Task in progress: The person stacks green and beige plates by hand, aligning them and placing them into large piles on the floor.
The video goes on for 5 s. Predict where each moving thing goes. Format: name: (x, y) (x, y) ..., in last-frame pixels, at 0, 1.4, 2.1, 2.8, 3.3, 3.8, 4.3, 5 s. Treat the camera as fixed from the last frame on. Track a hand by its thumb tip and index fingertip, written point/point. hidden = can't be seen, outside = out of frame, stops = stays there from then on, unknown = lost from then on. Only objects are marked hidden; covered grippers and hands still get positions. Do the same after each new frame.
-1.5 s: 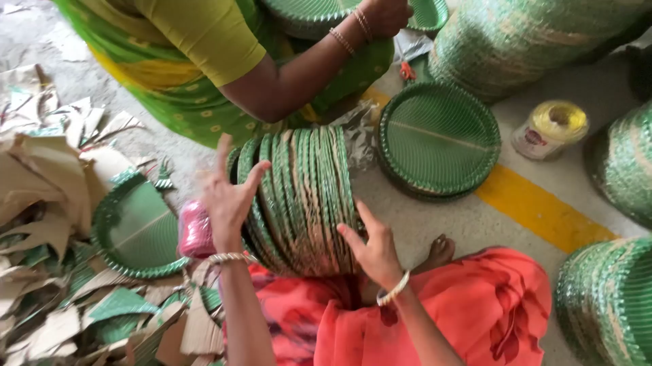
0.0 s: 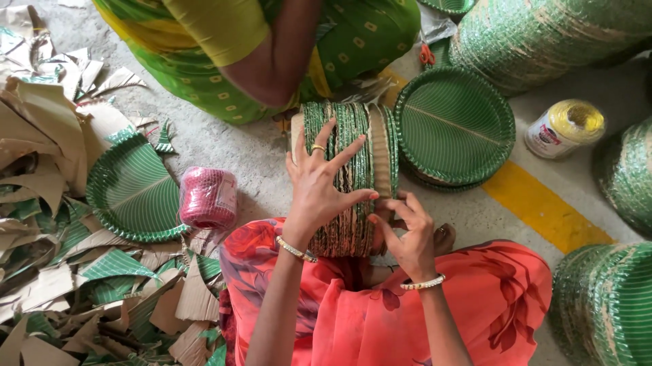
bundle of green and beige paper plates: (383, 173) (379, 176) (384, 175) (386, 175) (393, 172) (395, 173) stops
right hand: (372, 215)/(380, 201) (384, 220)/(409, 197) (402, 214)/(414, 195) (383, 214)/(398, 200) (391, 213)/(397, 205) (374, 218)/(380, 206) (377, 215)/(380, 199) (376, 213)/(382, 198)

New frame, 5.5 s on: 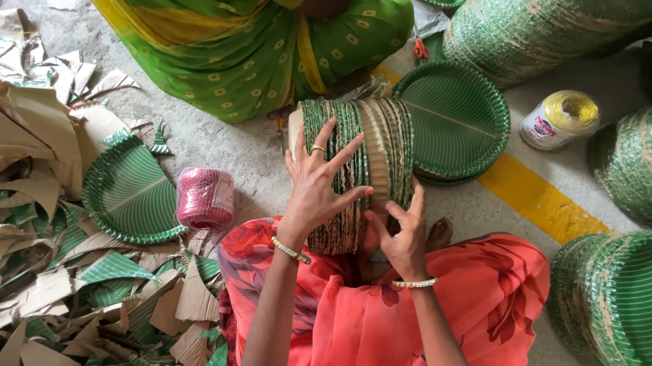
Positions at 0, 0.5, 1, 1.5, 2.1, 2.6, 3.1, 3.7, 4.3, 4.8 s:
bundle of green and beige paper plates: (392, 171) (386, 170) (406, 169) (403, 168) (396, 170) (395, 170) (390, 168) (384, 168) (392, 167) (386, 170)
left hand: (373, 193)/(361, 139) (372, 194)/(356, 138) (364, 188)/(356, 142) (365, 197)/(359, 143) (354, 187)/(356, 140) (360, 190)/(362, 141) (357, 188)/(361, 143) (360, 190)/(364, 149) (356, 186)/(360, 158) (350, 189)/(352, 153)
right hand: (368, 214)/(376, 201) (360, 219)/(365, 206) (386, 211)/(399, 205) (394, 210)/(404, 195) (385, 208)/(396, 198) (373, 210)/(390, 201) (363, 213)/(376, 205) (360, 211)/(366, 199) (386, 210)/(385, 192) (370, 213)/(385, 195)

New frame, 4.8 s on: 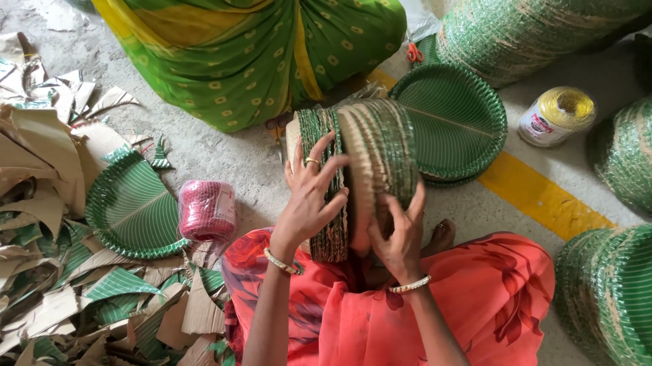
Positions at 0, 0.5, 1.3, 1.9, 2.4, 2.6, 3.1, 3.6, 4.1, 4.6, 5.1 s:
stack of green and beige paper plates: (320, 184) (320, 186) (305, 190) (235, 216) (280, 210) (309, 210) (481, 288) (522, 259) (502, 288) (516, 291) (513, 294)
bundle of green and beige paper plates: (381, 173) (392, 175) (544, 145) (529, 196) (431, 125) (418, 137) stops
left hand: (346, 194)/(347, 158) (348, 197)/(355, 169) (314, 198)/(293, 145) (172, 240)/(117, 190) (177, 197)/(168, 172) (213, 209)/(208, 186) (431, 211)/(474, 169) (580, 247)/(624, 205) (520, 312)/(542, 268) (528, 323)/(549, 282) (521, 328)/(545, 291)
right hand: (367, 216)/(381, 198) (388, 207)/(432, 181) (534, 218)/(598, 192) (538, 267)/(557, 233) (420, 165)/(415, 152) (401, 180)/(399, 168) (622, 329)/(626, 312) (524, 290)/(520, 275) (507, 333)/(511, 295) (543, 353)/(570, 337) (519, 357)/(541, 349)

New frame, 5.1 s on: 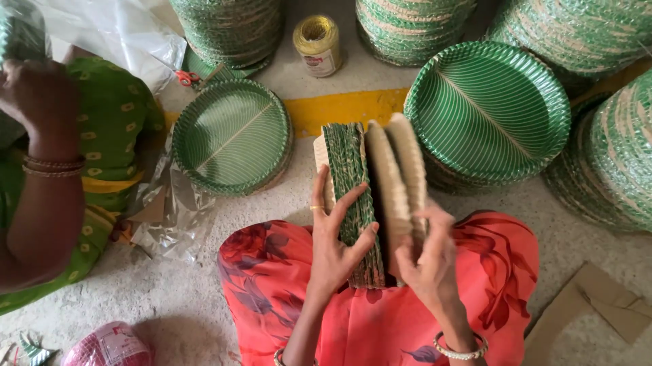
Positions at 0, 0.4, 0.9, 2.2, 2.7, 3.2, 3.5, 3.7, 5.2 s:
stack of green and beige paper plates: (362, 201) (358, 204) (366, 204) (365, 201) (363, 200) (363, 201) (379, 197) (371, 198) (378, 195)
left hand: (375, 226)/(362, 185) (375, 229)/(365, 191) (370, 227)/(362, 189) (376, 228)/(362, 189) (370, 228)/(367, 187) (370, 227)/(366, 188) (370, 224)/(366, 185) (376, 229)/(369, 186) (369, 240)/(363, 189)
right hand: (412, 237)/(419, 216) (394, 240)/(388, 220) (427, 232)/(407, 219) (395, 239)/(402, 229) (381, 242)/(390, 231) (376, 246)/(385, 230) (422, 236)/(406, 224) (379, 255)/(386, 234) (372, 254)/(383, 230)

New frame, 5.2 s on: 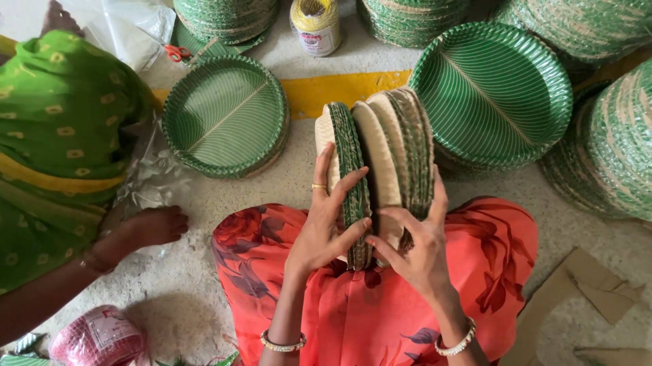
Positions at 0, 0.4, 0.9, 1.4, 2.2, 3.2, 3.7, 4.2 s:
stack of green and beige paper plates: (379, 177) (380, 176) (386, 176) (374, 177) (387, 178) (374, 179) (404, 162) (111, 201)
left hand: (369, 222)/(364, 170) (374, 225)/(372, 173) (378, 226)/(370, 169) (373, 220)/(372, 171) (365, 218)/(361, 168) (366, 218)/(361, 168) (365, 209)/(354, 161) (338, 203)/(314, 175)
right hand: (371, 237)/(383, 213) (407, 232)/(386, 214) (403, 229)/(402, 206) (372, 240)/(378, 224) (409, 230)/(398, 206) (378, 237)/(395, 215) (424, 186)/(438, 181) (235, 265)/(176, 262)

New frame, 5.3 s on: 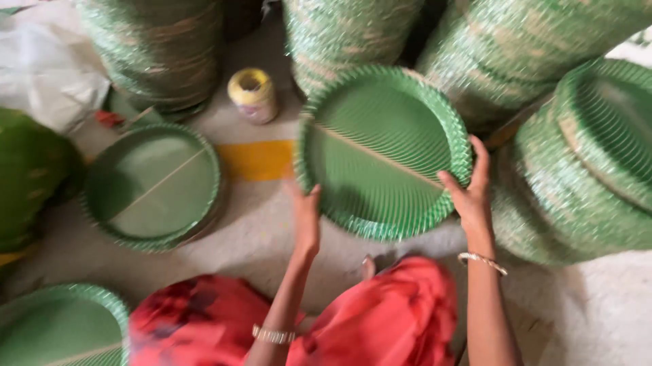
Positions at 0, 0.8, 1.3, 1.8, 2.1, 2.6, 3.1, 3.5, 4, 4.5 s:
thick stack of green paper plates: (385, 155) (388, 177) (314, 239) (317, 264) (319, 267) (316, 266) stops
left hand: (311, 194)/(288, 173) (308, 188)/(333, 178) (257, 245)/(249, 221) (343, 276)/(304, 226) (363, 293)/(355, 239) (357, 292)/(373, 261) (355, 289)/(369, 258) (357, 289)/(370, 256) (355, 287)/(368, 256) (355, 286)/(364, 255)
right hand: (435, 177)/(467, 138) (447, 188)/(433, 194) (352, 238)/(341, 226) (388, 261)/(374, 252) (375, 296)/(358, 283) (376, 295)/(369, 263) (403, 285)/(395, 266) (381, 290)/(379, 275) (370, 295)/(374, 273) (410, 284)/(398, 264)

